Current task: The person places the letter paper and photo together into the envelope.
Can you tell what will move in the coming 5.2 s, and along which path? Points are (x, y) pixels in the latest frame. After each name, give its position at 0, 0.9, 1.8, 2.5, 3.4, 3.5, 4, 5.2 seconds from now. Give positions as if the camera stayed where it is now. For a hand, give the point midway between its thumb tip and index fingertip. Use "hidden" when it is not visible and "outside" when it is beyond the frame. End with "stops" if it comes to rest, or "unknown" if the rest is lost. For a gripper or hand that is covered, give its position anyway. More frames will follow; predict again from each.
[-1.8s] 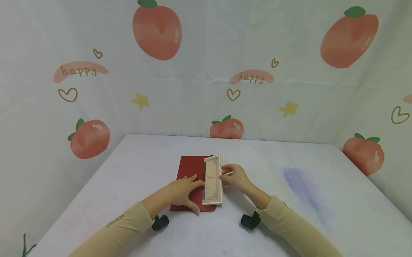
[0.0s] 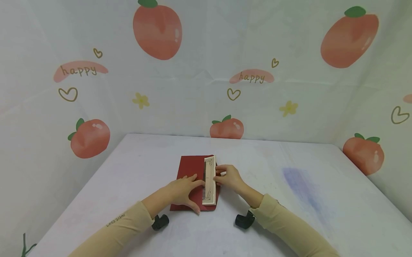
right hand: (212, 175) (211, 175) (208, 175) (206, 175) (205, 174) stops

